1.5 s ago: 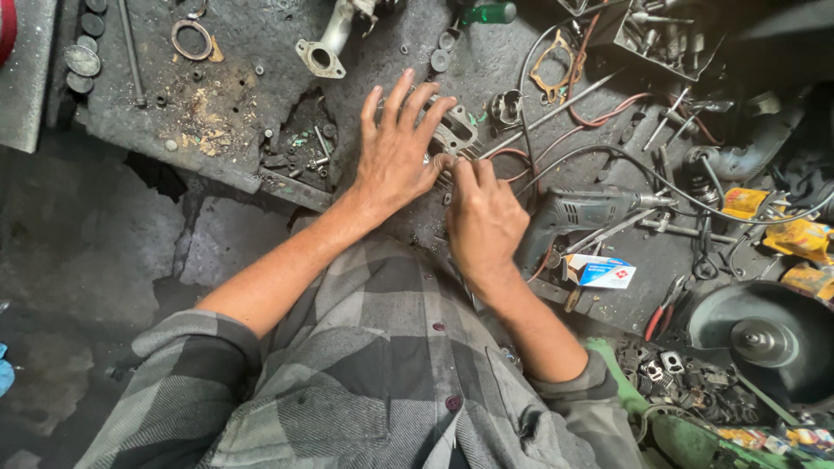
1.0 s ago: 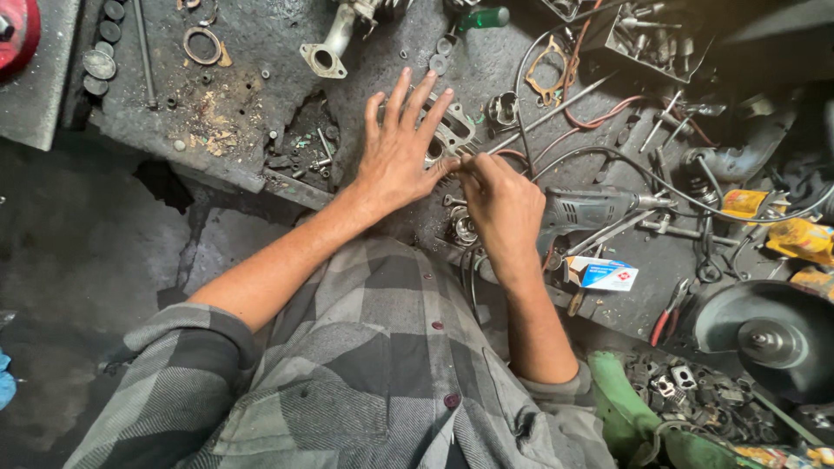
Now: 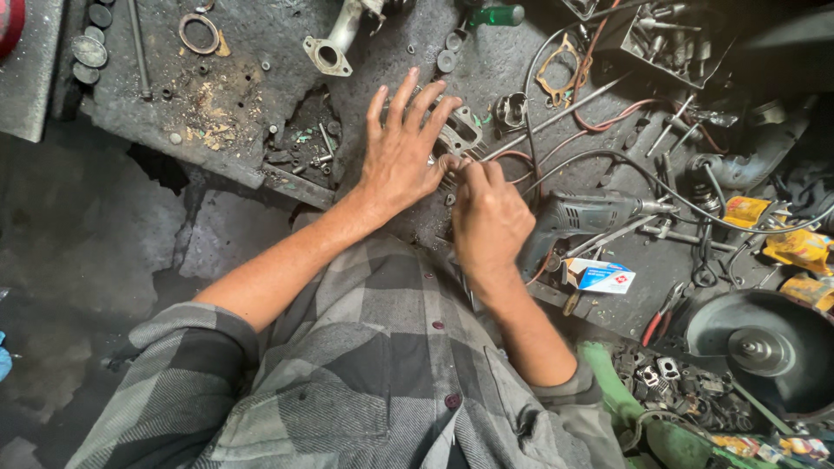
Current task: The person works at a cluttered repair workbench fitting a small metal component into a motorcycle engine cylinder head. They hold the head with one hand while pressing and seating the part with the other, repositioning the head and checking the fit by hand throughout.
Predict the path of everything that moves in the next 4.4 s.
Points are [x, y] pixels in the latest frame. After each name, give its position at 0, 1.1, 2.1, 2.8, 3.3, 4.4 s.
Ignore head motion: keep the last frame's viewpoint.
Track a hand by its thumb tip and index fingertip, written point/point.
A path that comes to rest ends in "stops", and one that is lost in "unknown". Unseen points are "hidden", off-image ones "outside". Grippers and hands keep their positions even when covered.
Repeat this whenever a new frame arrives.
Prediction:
finned aluminium cylinder head without intake pipe: [446, 138] [446, 139] [446, 137] [441, 147] [423, 175] [419, 158]
thin metal scraper tool: [461, 162] [462, 163] [467, 162] [507, 176] [494, 200] [516, 193]
left hand: [461, 162]/[454, 100] [464, 162]/[454, 99] [474, 161]/[454, 96] [439, 183]/[436, 92] [427, 179]/[395, 104] [394, 189]/[355, 125]
right hand: [465, 179]/[466, 174] [465, 171]/[471, 172] [470, 174]/[472, 166] [500, 184]/[518, 176] [487, 208]/[504, 197] [507, 203]/[525, 193]

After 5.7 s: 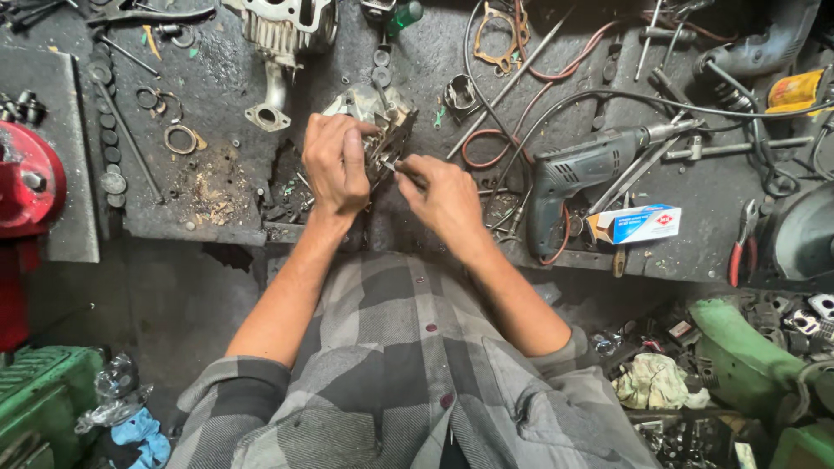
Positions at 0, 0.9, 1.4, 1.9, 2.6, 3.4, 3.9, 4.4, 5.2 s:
finned aluminium cylinder head without intake pipe: [374, 133] [387, 118] [388, 119] [388, 118] [386, 116] [387, 114] stops
thin metal scraper tool: [396, 169] [399, 152] [401, 149] [405, 147] [404, 154] [400, 158] [400, 150] [400, 144] [397, 155]
left hand: [354, 132]/[369, 132] [369, 78]/[381, 99] [375, 76]/[380, 100] stops
right hand: [398, 176]/[399, 165] [408, 159]/[416, 149] [406, 155]/[411, 146] [410, 156]/[418, 143] [414, 162]/[417, 151] [404, 167]/[408, 154] stops

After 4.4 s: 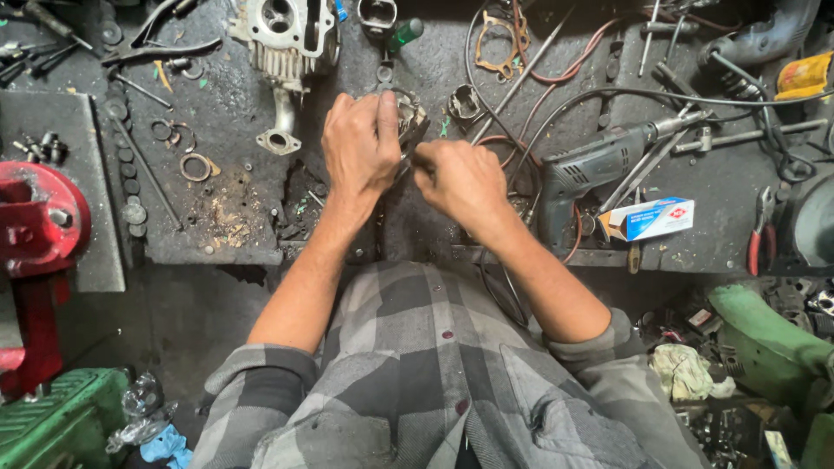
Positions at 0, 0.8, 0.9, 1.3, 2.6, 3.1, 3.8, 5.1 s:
left hand: [391, 98]/[389, 120] [388, 98]/[394, 119] [387, 97]/[393, 117] [380, 111]/[390, 128] [382, 77]/[385, 105] [385, 83]/[383, 112] [389, 69]/[381, 105] [403, 10]/[400, 47]
right hand: [419, 174]/[420, 161] [416, 176]/[420, 165] [415, 175]/[419, 164] [407, 177]/[410, 164] [412, 172]/[416, 158] [406, 163]/[409, 153] [412, 160]/[417, 151] [427, 121]/[429, 117]

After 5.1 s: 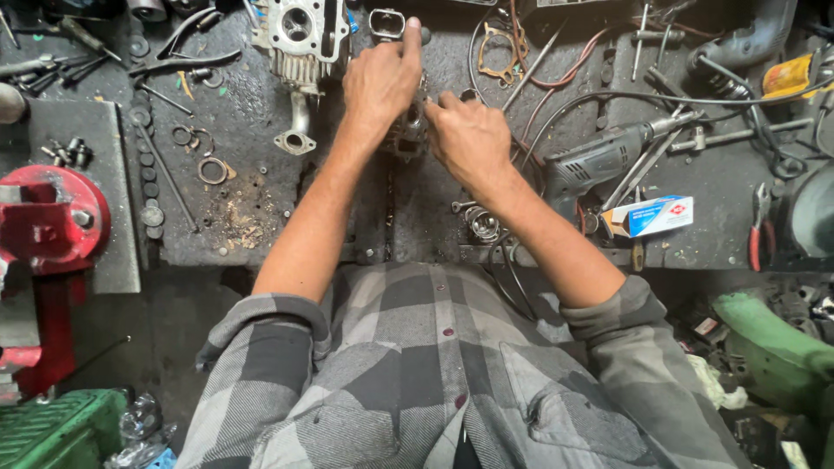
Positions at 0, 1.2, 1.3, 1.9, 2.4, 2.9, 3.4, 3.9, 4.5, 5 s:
left hand: [413, 23]/[409, 60] [405, 17]/[423, 67] [405, 15]/[420, 64] [403, 16]/[420, 68] [401, 18]/[422, 70] [403, 19]/[423, 69] [400, 14]/[422, 69] [404, 10]/[423, 65] stops

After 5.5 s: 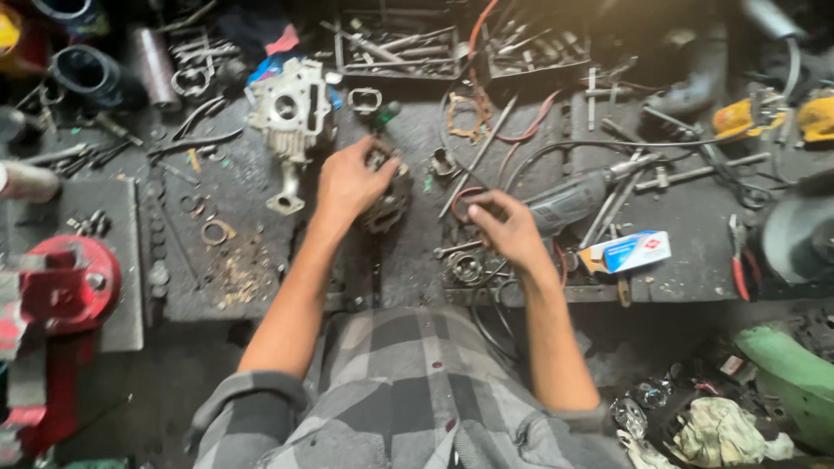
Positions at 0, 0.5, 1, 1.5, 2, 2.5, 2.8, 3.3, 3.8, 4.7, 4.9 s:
finned aluminium cylinder head without intake pipe: [384, 190] [390, 222] [405, 222] [409, 222] [409, 223] [411, 220] [379, 230] [353, 243] [375, 248] [387, 232] [389, 231]
thin metal scraper tool: [472, 180] [501, 206] [458, 198] [446, 208] [482, 206] [514, 205] [522, 212] [427, 251] [474, 238] [438, 226] [416, 233]
left hand: [396, 163]/[385, 154] [355, 204]/[332, 192] [385, 187]/[375, 178] [383, 183]/[384, 181] [379, 186]/[382, 185] [435, 258]/[405, 187] [347, 230]/[367, 206] [309, 251]/[335, 226] [338, 264]/[360, 222] [358, 230]/[343, 208] [353, 222]/[343, 203]
right hand: [472, 213]/[470, 208] [511, 218]/[507, 208] [462, 205]/[461, 196] [435, 229]/[437, 218] [444, 223]/[448, 218] [510, 205]/[513, 197] [510, 218]/[519, 198] [448, 243]/[430, 245] [480, 233]/[468, 222] [440, 236]/[446, 226] [418, 246]/[419, 232]

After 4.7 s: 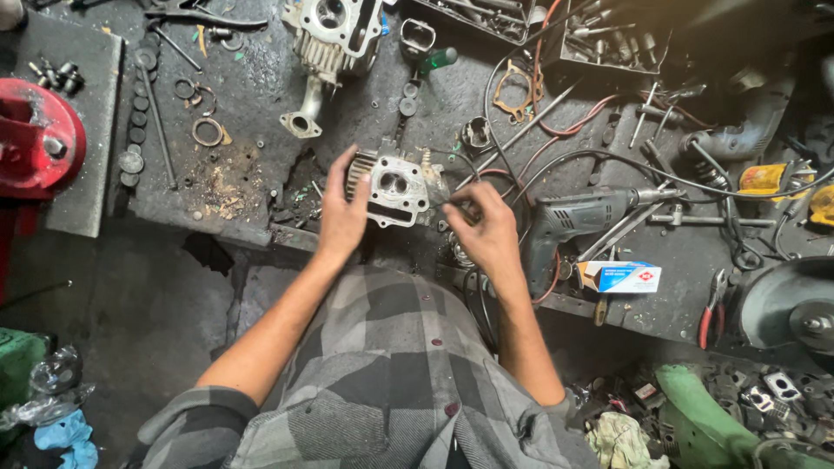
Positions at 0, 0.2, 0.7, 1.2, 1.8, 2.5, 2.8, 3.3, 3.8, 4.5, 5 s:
finned aluminium cylinder head without intake pipe: [394, 188] [397, 188] [406, 207] [411, 204] [413, 204] [415, 203] [414, 202] [416, 202] [417, 202] [418, 194] [421, 193]
thin metal scraper tool: [450, 198] [428, 199] [444, 170] [446, 194] [454, 192] [450, 199] [452, 195] [453, 196] [452, 187] [456, 186] [460, 206]
left hand: [365, 177]/[354, 148] [362, 167]/[357, 143] [438, 167]/[443, 158] [385, 186]/[376, 161] [388, 182]/[386, 157] [397, 175]/[399, 150] [397, 173]/[399, 149] [399, 174]/[401, 148] [400, 173]/[401, 147] [429, 162]/[440, 141] [433, 161]/[447, 144]
right hand: [449, 209]/[458, 200] [425, 213]/[430, 199] [453, 192]/[450, 175] [443, 223]/[442, 211] [462, 203]/[463, 190] [459, 207]/[456, 193] [464, 200]/[460, 184] [462, 199]/[460, 188] [459, 190]/[459, 176] [463, 194]/[463, 180] [467, 214]/[460, 201]

